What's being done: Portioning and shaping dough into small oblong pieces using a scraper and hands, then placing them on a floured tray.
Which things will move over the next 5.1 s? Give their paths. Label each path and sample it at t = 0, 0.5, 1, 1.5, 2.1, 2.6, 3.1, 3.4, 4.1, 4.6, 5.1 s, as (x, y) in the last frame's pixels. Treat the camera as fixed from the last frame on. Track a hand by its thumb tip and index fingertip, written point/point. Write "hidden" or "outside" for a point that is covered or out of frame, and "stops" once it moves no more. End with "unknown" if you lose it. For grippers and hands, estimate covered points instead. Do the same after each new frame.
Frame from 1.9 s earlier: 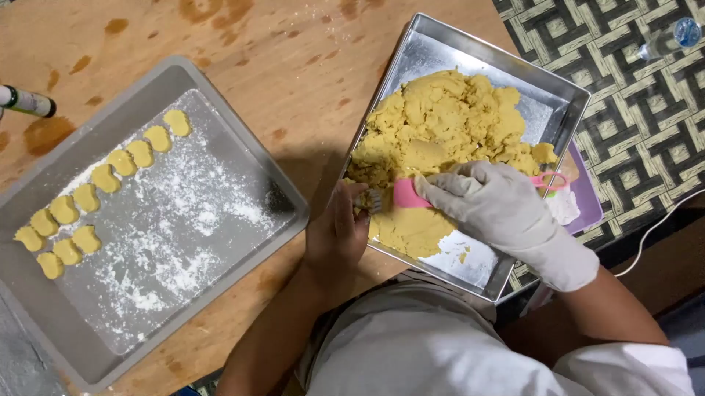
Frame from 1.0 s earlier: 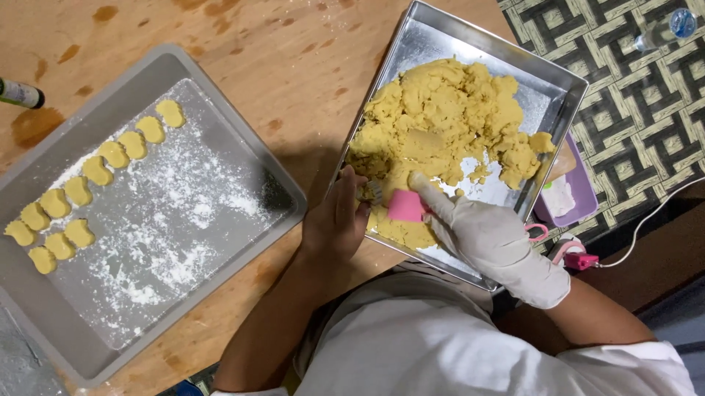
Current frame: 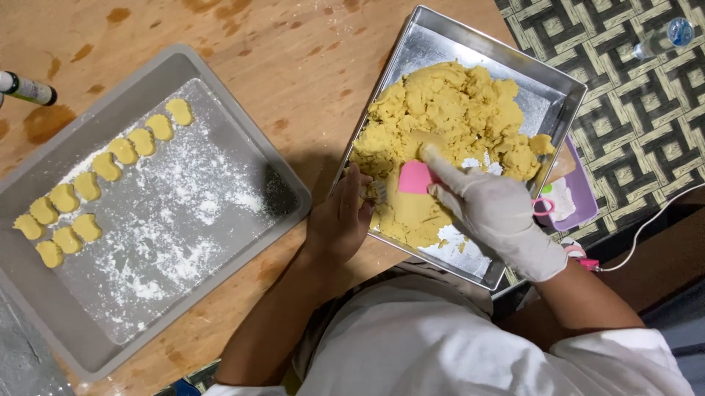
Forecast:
pink plastic spatula: (425, 179) (409, 207) (427, 212) (429, 218) (420, 217) (412, 202) (427, 205) (441, 163) (392, 208) (432, 213) (457, 149)
small metal cookie cutter: (374, 191) (375, 187) (373, 190) (365, 191) (363, 192) (363, 194) (365, 193) (368, 193) (372, 195) (377, 193) (418, 197)
left hand: (372, 196)/(356, 158) (372, 192)/(358, 156) (367, 199)/(352, 169) (361, 203)/(355, 175) (357, 202)/(340, 167) (356, 203)/(346, 169) (358, 206)/(342, 168) (360, 204)/(340, 166) (368, 201)/(347, 171) (379, 202)/(365, 163) (421, 211)/(420, 183)
right hand: (442, 184)/(426, 152) (427, 215)/(406, 187) (441, 213)/(421, 193) (432, 194)/(436, 179) (428, 228)/(445, 219) (418, 217)/(422, 203) (437, 210)/(429, 189) (447, 195)/(432, 169) (430, 191)/(434, 183) (449, 218)/(428, 189) (469, 170)/(471, 122)

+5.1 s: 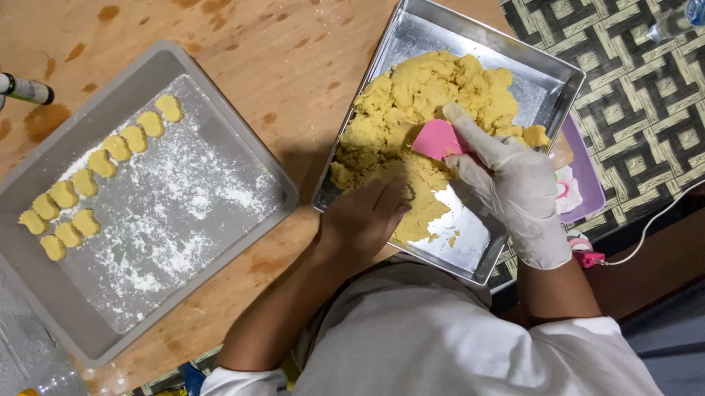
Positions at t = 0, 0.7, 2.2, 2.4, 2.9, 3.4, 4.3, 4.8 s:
pink plastic spatula: (445, 143) (461, 124) (440, 185) (438, 183) (438, 186) (413, 172) (398, 175) (403, 175)
left hand: (408, 207)/(406, 178) (407, 198)/(378, 139) (373, 191)/(382, 166) (369, 188)/(383, 172) (377, 194)/(384, 176) (399, 228)/(395, 212) (420, 241)/(408, 205) (416, 238)/(405, 210)
right hand: (458, 164)/(458, 115) (463, 145)/(462, 112) (443, 155)/(438, 156) (453, 146)/(435, 149) (454, 152)/(438, 152) (432, 192)/(415, 151) (446, 195)/(402, 166) (457, 172)/(423, 157)

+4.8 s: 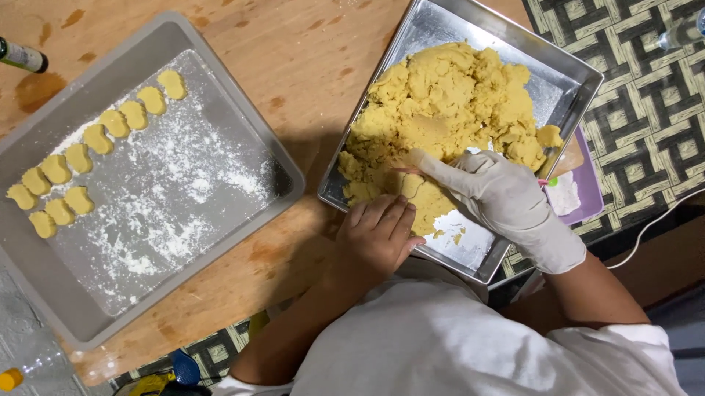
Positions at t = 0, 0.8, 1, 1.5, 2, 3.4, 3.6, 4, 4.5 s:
pink plastic spatula: (414, 171) (415, 167) (413, 169) (413, 165) (413, 165) (433, 169) (421, 175) (412, 178) (406, 184)
left hand: (424, 236)/(413, 207) (441, 250)/(419, 202) (439, 250)/(417, 202) (430, 249)/(412, 205) (418, 244)/(406, 211) (394, 217)/(371, 177) (394, 219)/(372, 176) (394, 217)/(375, 174) (411, 235)/(372, 170)
right hand: (471, 171)/(436, 154) (465, 158)/(431, 137) (461, 159)/(426, 136) (458, 153)/(427, 125) (454, 156)/(429, 124) (455, 173)/(448, 165) (448, 168)/(442, 161) (442, 173)/(441, 165) (439, 176)/(442, 167)

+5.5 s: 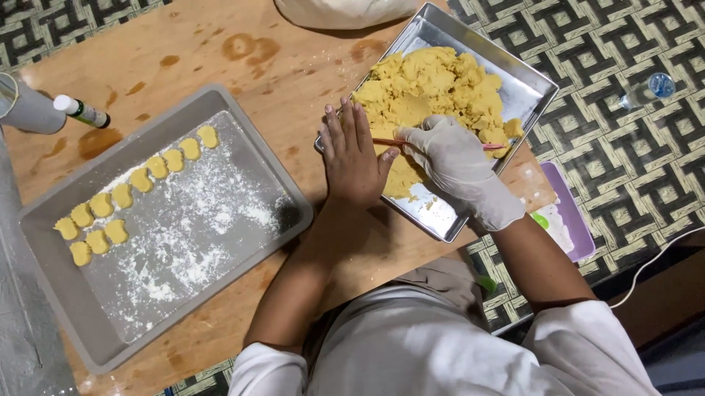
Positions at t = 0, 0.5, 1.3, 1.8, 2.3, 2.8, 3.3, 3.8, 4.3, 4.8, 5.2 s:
pink plastic spatula: (401, 143) (402, 143) (396, 146) (399, 145) (390, 157) (386, 159) (392, 159) (402, 163) (404, 161) (393, 158) (395, 165)
left hand: (400, 147)/(357, 105) (386, 139)/(348, 104) (380, 142)/(349, 106) (381, 145)/(348, 105) (380, 146)/(349, 107) (378, 145)/(347, 107) (377, 145)/(347, 107) (378, 145)/(351, 106) (373, 146)/(351, 105) stops
right hand: (415, 147)/(405, 133) (412, 151)/(402, 143) (416, 172)/(407, 152) (393, 143)/(420, 128) (364, 160)/(414, 147) (390, 144)/(423, 149) (402, 148)/(420, 152) (393, 165)/(414, 166) (413, 177)/(408, 168) (407, 184)/(396, 167) (392, 177)/(398, 177)

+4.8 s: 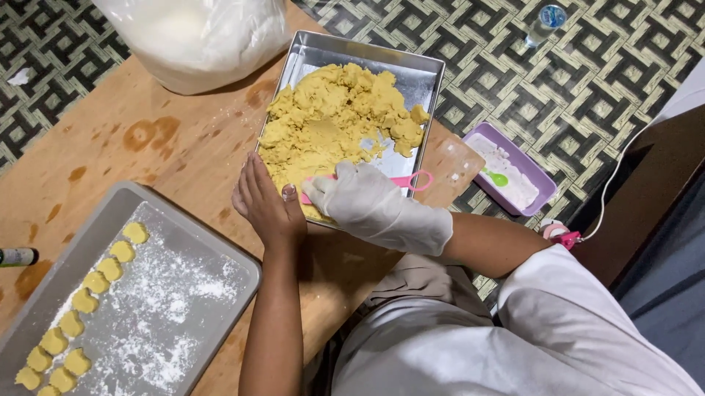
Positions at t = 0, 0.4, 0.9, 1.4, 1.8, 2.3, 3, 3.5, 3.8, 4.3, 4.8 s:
pink plastic spatula: (318, 188) (323, 193) (312, 192) (303, 180) (320, 182) (336, 175) (354, 193) (334, 170) (337, 166) (339, 170) (330, 168)
left hand: (288, 187)/(256, 156) (288, 188)/(256, 157) (290, 187)/(255, 158) (291, 188)/(254, 159) (291, 188)/(249, 160) (298, 192)/(247, 163) stops
right hand: (341, 207)/(327, 194) (324, 206)/(332, 202) (310, 220)/(315, 200) (293, 200)/(315, 175) (282, 194)/(320, 171) (323, 185)/(367, 178) (318, 208)/(356, 200) (336, 182)/(342, 161) (347, 166)/(326, 152) (364, 173)/(331, 160) (350, 164)/(324, 157)

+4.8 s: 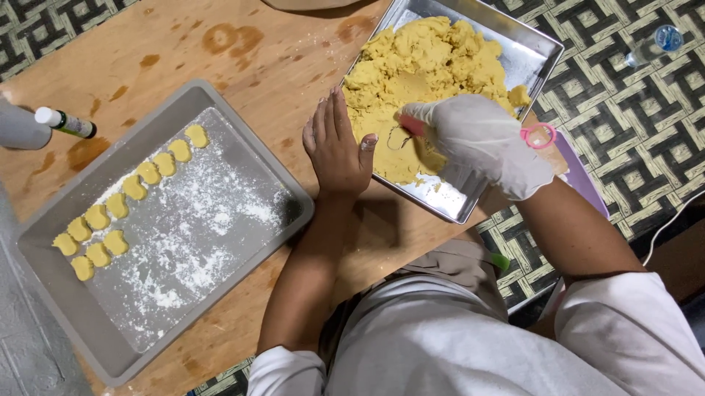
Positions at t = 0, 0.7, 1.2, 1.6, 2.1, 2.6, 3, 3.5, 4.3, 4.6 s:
pink plastic spatula: (413, 123) (424, 123) (431, 124) (411, 123) (427, 129) (430, 128) (430, 127) (418, 131) (428, 135) (418, 142)
right hand: (436, 124)/(409, 110) (428, 122)/(410, 114) (430, 127)/(418, 110) (428, 130)/(405, 117) (423, 134)/(412, 116) (433, 128)/(421, 108) (435, 129)/(420, 109) (422, 135)/(405, 116) (427, 139)/(411, 127) (419, 149)/(407, 143)

